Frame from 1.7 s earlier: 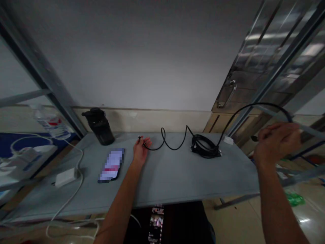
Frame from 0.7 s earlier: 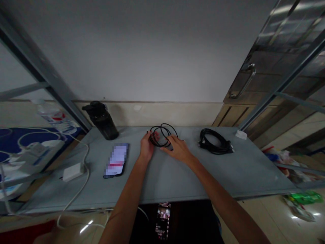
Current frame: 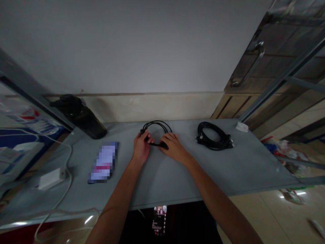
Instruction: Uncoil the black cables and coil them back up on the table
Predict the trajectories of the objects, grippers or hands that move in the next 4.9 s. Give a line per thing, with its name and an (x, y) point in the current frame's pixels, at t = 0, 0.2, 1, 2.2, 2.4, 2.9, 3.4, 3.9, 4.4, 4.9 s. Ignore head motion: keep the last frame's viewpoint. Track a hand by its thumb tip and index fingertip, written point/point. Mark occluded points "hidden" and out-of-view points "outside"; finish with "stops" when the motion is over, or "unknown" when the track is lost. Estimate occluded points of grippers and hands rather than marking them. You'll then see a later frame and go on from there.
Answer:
black cable: (156, 133) (157, 133) (156, 135) (159, 140) (157, 143) stops
black cable with wide plugs: (214, 136) (214, 136) (214, 136) (214, 136) (214, 136) (214, 136) (214, 136) (213, 134) (213, 131) (241, 110)
left hand: (151, 130)/(147, 132) (149, 128)/(146, 132) (149, 131)/(145, 131) (148, 137)/(148, 132) (146, 134)/(146, 131) (141, 130)/(141, 129) stops
right hand: (158, 148)/(159, 144) (158, 149)/(158, 146) (170, 143)/(162, 139) (178, 134)/(174, 128) (178, 129)/(176, 128) (179, 128)/(178, 129) (177, 129)/(176, 130) (201, 141)/(204, 132) (213, 134)/(212, 135) (246, 106)/(241, 113)

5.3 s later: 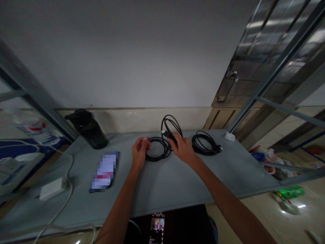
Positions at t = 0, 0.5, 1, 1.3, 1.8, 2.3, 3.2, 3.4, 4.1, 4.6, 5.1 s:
black cable with wide plugs: (172, 130) (159, 140) (158, 139) (160, 136) (161, 136) (161, 136) (163, 137) (163, 137) (162, 138) (161, 138) (169, 136)
left hand: (147, 138)/(150, 139) (152, 139)/(155, 143) (150, 137)/(153, 140) (154, 139)/(154, 139) (156, 142)/(154, 140) (159, 142)/(156, 139) (158, 143)/(157, 138) (158, 142)/(157, 139) (154, 138)/(156, 138) (159, 142)/(157, 140) (153, 138)/(153, 137)
right hand: (166, 140)/(167, 137) (153, 154)/(156, 148) (153, 157)/(156, 150) (159, 147)/(157, 148) (160, 147)/(159, 143) (159, 149)/(158, 148) (158, 149)/(160, 148) (157, 149)/(161, 148) (169, 138)/(168, 146) (159, 148)/(158, 151) (184, 134)/(179, 140)

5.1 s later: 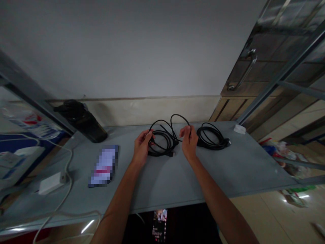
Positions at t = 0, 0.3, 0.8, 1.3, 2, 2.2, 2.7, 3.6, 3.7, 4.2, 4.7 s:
black cable with wide plugs: (171, 129) (170, 133) (165, 133) (165, 133) (169, 132) (168, 131) (165, 134) (209, 122) (213, 124) (187, 152) (181, 165)
left hand: (153, 132)/(153, 130) (158, 136)/(160, 134) (157, 137)/(155, 136) (159, 138)/(160, 131) (166, 141)/(163, 132) (162, 139)/(161, 131) (157, 135)/(158, 131) (145, 131)/(146, 128) (146, 131)/(146, 129) (150, 133)/(152, 130) (163, 145)/(167, 147)
right hand: (188, 127)/(182, 134) (179, 129)/(177, 137) (158, 147)/(165, 140) (164, 142)/(164, 140) (160, 146)/(161, 135) (160, 145)/(161, 136) (168, 137)/(166, 137) unknown

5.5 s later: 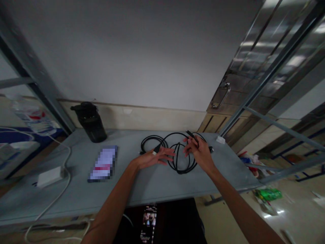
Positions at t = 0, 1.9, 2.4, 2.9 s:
black cable with wide plugs: (180, 153) (185, 157) (180, 140) (183, 150)
left hand: (165, 149)/(173, 151) (150, 134)/(152, 134) (137, 102)/(142, 101) (163, 148)/(165, 145)

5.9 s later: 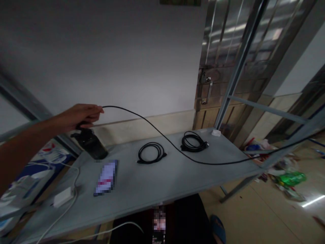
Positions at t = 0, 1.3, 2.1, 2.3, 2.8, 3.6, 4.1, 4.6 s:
black cable with wide plugs: (185, 155) (206, 183) (166, 176) (165, 175) (168, 170) (161, 173) (162, 175) (157, 167)
left hand: (105, 109)/(102, 114) (164, 174)/(161, 179) (147, 167)/(148, 164) (145, 173)/(146, 170) (152, 186)/(146, 171) (151, 198)/(156, 199) (163, 200)/(164, 192) (151, 177)/(154, 171)

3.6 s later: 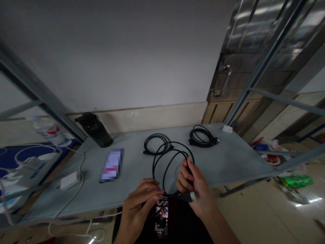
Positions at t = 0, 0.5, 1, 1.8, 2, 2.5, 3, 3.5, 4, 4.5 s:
black cable with wide plugs: (173, 168) (174, 170) (168, 161) (170, 136) (163, 133) (155, 142) (154, 143) (157, 144) (155, 145) (155, 146)
left hand: (161, 194)/(166, 194) (174, 196)/(175, 188) (162, 171)/(164, 165) (156, 153)/(154, 150) (154, 154)/(153, 152) (147, 154)/(145, 142) (148, 156)/(153, 152) (151, 142)/(149, 136) (147, 143)/(148, 137) (147, 143)/(147, 137)
right hand: (188, 158)/(185, 168) (182, 154)/(179, 165) (156, 164)/(157, 160) (158, 147)/(161, 143) (155, 146)/(158, 142) (151, 157)/(154, 152) (152, 157)/(158, 152) (154, 160)/(160, 143) (155, 158)/(162, 136) unknown

